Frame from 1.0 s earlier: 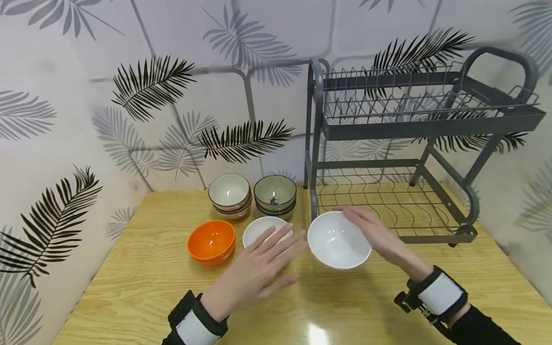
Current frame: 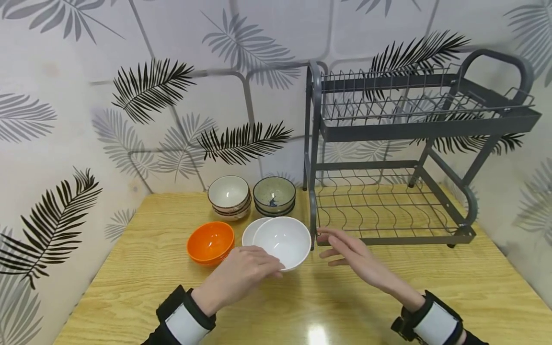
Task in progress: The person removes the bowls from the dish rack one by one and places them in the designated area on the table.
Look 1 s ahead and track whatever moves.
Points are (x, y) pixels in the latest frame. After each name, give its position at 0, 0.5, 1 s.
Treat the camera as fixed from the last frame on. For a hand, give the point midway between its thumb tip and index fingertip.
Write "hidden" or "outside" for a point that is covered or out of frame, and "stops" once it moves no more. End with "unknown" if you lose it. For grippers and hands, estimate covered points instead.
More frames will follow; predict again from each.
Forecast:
white bowl: (282, 244) (264, 236) hidden
left hand: (282, 268) (267, 255) unknown
right hand: (321, 229) (338, 229) unknown

